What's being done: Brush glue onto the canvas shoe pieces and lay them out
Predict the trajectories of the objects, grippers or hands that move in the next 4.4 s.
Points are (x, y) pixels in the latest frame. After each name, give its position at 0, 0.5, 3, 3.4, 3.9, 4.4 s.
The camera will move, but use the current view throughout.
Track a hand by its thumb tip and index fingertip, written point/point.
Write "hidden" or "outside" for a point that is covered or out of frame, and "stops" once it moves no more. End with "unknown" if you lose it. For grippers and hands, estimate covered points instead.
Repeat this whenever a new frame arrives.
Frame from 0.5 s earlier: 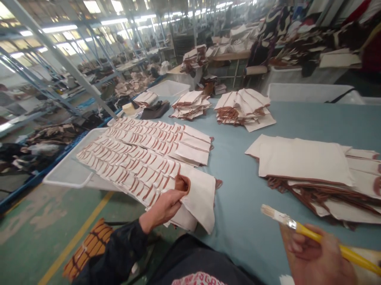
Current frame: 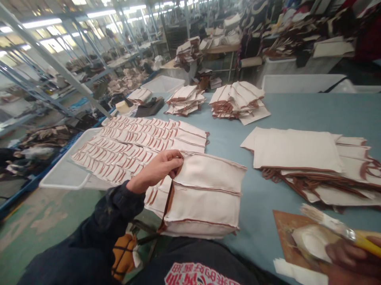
yellow-handled glue brush: hidden (328, 231) outside (315, 200) (315, 233) outside
cream canvas piece with brown trim: (210, 173) (195, 175) (192, 169) stops
cream canvas piece with brown trim: (296, 150) (296, 150) (288, 143) (259, 194) (258, 217) (240, 197)
left hand: (186, 163)/(184, 166) (181, 167)/(180, 168) (277, 121)/(263, 128) (279, 172)/(270, 172) (266, 193)/(249, 206) (249, 216)/(250, 213)

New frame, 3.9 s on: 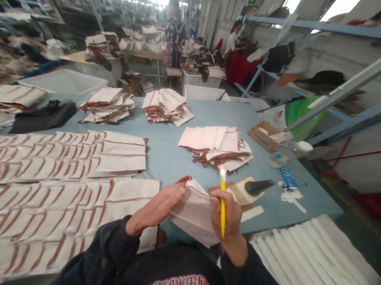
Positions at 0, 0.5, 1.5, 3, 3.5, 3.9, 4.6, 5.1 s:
yellow-handled glue brush: (223, 202) (290, 249) (238, 203) (249, 221) (275, 217) (244, 213) (232, 207) (232, 214)
cream canvas piece with brown trim: (193, 211) (178, 199) (193, 202) (195, 208) (204, 203) (191, 199) (192, 195) (187, 193)
left hand: (191, 190)/(184, 206) (188, 213)/(189, 209) (191, 202)/(187, 210) (195, 212)/(193, 215) (195, 197)/(194, 206) (186, 210)/(188, 222) (184, 206)/(184, 220) (184, 207)/(188, 218)
right hand: (211, 197)/(208, 196) (295, 243)/(279, 237) (235, 197)/(231, 199) (253, 217)/(245, 217) (280, 208)/(264, 211) (247, 200)/(233, 211) (235, 198)/(223, 209) (228, 199)/(220, 215)

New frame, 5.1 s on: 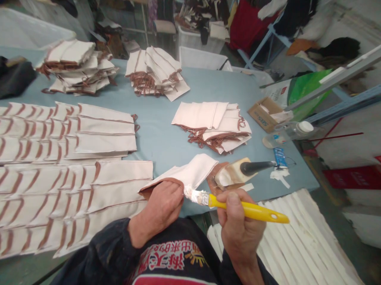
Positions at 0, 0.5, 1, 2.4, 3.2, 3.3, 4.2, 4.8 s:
yellow-handled glue brush: (235, 206) (235, 209) (259, 195) (224, 182) (261, 223) (258, 230) (266, 228) (279, 257)
cream canvas piece with brown trim: (182, 177) (183, 179) (201, 201) (187, 211) (192, 221) (189, 216) (195, 205) (201, 222)
left hand: (178, 194)/(183, 204) (179, 196)/(178, 210) (194, 195)/(185, 199) (186, 204)/(177, 205) (185, 215)/(170, 228) (185, 215)/(175, 229) (196, 199)/(180, 205) (198, 208)/(181, 208)
right hand: (232, 191)/(220, 205) (234, 193)/(220, 206) (267, 184)/(246, 194) (221, 180)/(214, 170) (259, 206)/(237, 210) (257, 220)/(235, 225) (270, 217)/(246, 225) (260, 248)/(237, 233)

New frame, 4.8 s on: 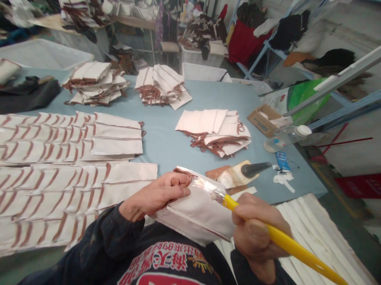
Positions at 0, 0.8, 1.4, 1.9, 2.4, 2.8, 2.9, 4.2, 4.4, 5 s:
yellow-handled glue brush: (262, 226) (245, 195) (245, 166) (258, 201) (249, 209) (243, 207) (255, 197) (232, 193) (243, 186) (219, 173)
cream canvas piece with brown trim: (199, 207) (196, 204) (202, 186) (198, 201) (196, 183) (197, 193) (199, 198) (198, 208) (199, 205) (198, 196)
left hand: (197, 193)/(183, 197) (194, 190)/(184, 195) (186, 198)/(179, 204) (180, 207)/(175, 213) (186, 203)/(179, 217) (188, 199)/(180, 211) (191, 197)/(181, 202) (186, 192)/(183, 195) (186, 191)/(184, 195) (195, 183)/(190, 187)
right hand: (246, 218)/(230, 212) (237, 195)/(226, 185) (241, 160)/(232, 156) (254, 188)/(238, 195) (250, 200)/(232, 209) (245, 195)/(228, 204) (256, 188)/(239, 197) (228, 186)/(216, 187) (239, 183)/(225, 181) (218, 170)/(211, 167)

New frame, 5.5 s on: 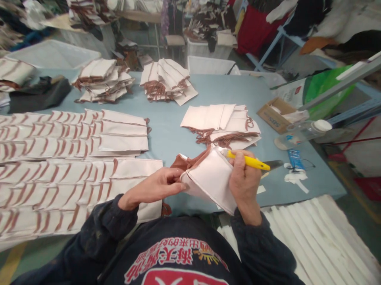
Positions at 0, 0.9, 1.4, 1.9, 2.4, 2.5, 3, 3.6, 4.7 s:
yellow-handled glue brush: (243, 159) (251, 186) (237, 182) (245, 180) (240, 180) (236, 180) (255, 189) (253, 189) (260, 202)
cream canvas piece with brown trim: (208, 179) (200, 175) (198, 173) (196, 168) (197, 170) (198, 171) (207, 194) (203, 199) (209, 196)
left hand: (191, 187)/(184, 192) (186, 190)/(183, 205) (185, 187)/(183, 201) (186, 184)/(188, 195) (187, 185)/(191, 197) (188, 185)/(190, 198) (198, 190)/(196, 193) (197, 197)/(202, 192) (200, 191)/(200, 190)
right hand: (239, 153)/(230, 153) (246, 180)/(230, 190) (237, 171)/(223, 184) (241, 168)/(227, 181) (243, 171)/(228, 181) (241, 171)/(227, 181) (251, 177)/(233, 185) (239, 183)/(225, 186) (244, 195)/(232, 192)

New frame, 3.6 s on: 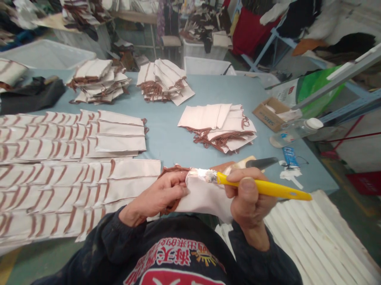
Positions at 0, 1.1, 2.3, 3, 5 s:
yellow-handled glue brush: (249, 184) (255, 196) (228, 218) (278, 202) hidden
cream canvas piece with brown trim: (201, 196) (206, 193) (208, 179) (192, 164) (170, 157)
left hand: (195, 193)/(199, 189) (198, 188)/(198, 187) (193, 186)/(194, 192) (184, 191)/(192, 199) (142, 145)/(147, 148)
right hand: (235, 178)/(222, 182) (240, 189)/(228, 187) (219, 206)/(207, 204) (261, 192)/(245, 194) unknown

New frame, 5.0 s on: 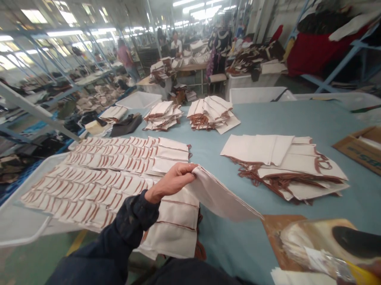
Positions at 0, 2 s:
left hand: (196, 177)/(199, 181) (258, 160)/(257, 154)

